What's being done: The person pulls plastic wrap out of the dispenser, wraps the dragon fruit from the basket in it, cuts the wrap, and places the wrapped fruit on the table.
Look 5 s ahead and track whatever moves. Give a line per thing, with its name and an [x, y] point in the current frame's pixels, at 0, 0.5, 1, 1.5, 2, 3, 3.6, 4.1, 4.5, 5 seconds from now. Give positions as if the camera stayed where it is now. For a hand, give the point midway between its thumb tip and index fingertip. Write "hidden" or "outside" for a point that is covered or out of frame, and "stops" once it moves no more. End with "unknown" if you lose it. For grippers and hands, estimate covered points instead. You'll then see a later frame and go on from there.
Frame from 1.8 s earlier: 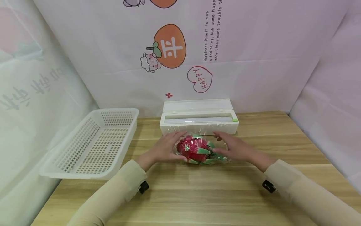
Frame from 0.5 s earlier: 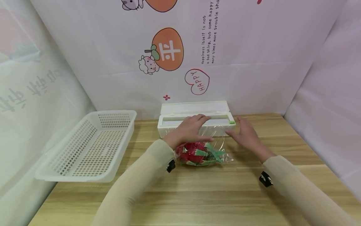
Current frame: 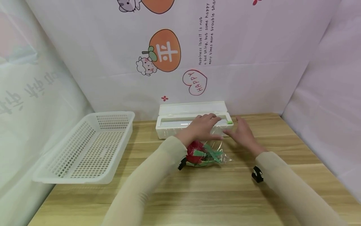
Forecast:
left hand: [225, 128] [230, 128] stops

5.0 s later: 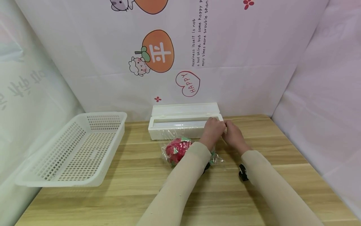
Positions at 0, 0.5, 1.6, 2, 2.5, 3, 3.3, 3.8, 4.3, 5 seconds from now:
left hand: [224, 127] [223, 129] [217, 128] [214, 128] [212, 126] [211, 124] [210, 124] [205, 124] [203, 123] [196, 123]

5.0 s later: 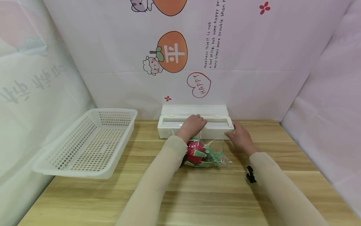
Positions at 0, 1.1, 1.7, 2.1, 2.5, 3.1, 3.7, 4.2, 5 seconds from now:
left hand: [206, 124] [199, 125] [192, 125] [188, 125] [186, 125] [183, 125] [180, 125] [176, 126] [166, 126]

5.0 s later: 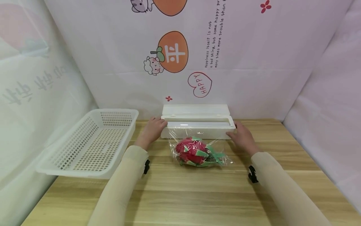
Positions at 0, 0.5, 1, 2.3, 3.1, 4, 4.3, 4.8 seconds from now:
left hand: [167, 126] [164, 125] [164, 125] [171, 133] [172, 139] [174, 134] stops

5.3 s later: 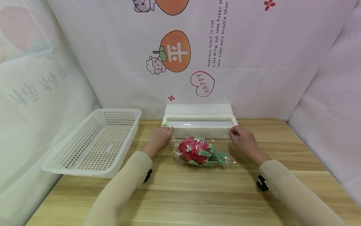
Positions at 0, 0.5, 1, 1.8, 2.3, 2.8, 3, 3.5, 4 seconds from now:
sheet of clear plastic wrap: [201, 144] [201, 144] [201, 145] [202, 146] [202, 149] [201, 150] stops
left hand: [174, 132] [171, 133] [170, 133] [172, 137] [179, 144] [185, 146] [186, 148] [190, 152] [190, 155]
right hand: [234, 133] [235, 132] [236, 134] [237, 138] [231, 147] [225, 154] [222, 158] [217, 161] [216, 162]

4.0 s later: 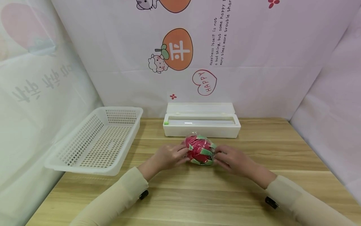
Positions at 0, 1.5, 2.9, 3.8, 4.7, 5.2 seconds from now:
left hand: [192, 154] [189, 147] [190, 145] [188, 149] [186, 155] [184, 157]
right hand: [218, 161] [215, 150] [215, 151] [217, 153] [220, 161] [220, 160]

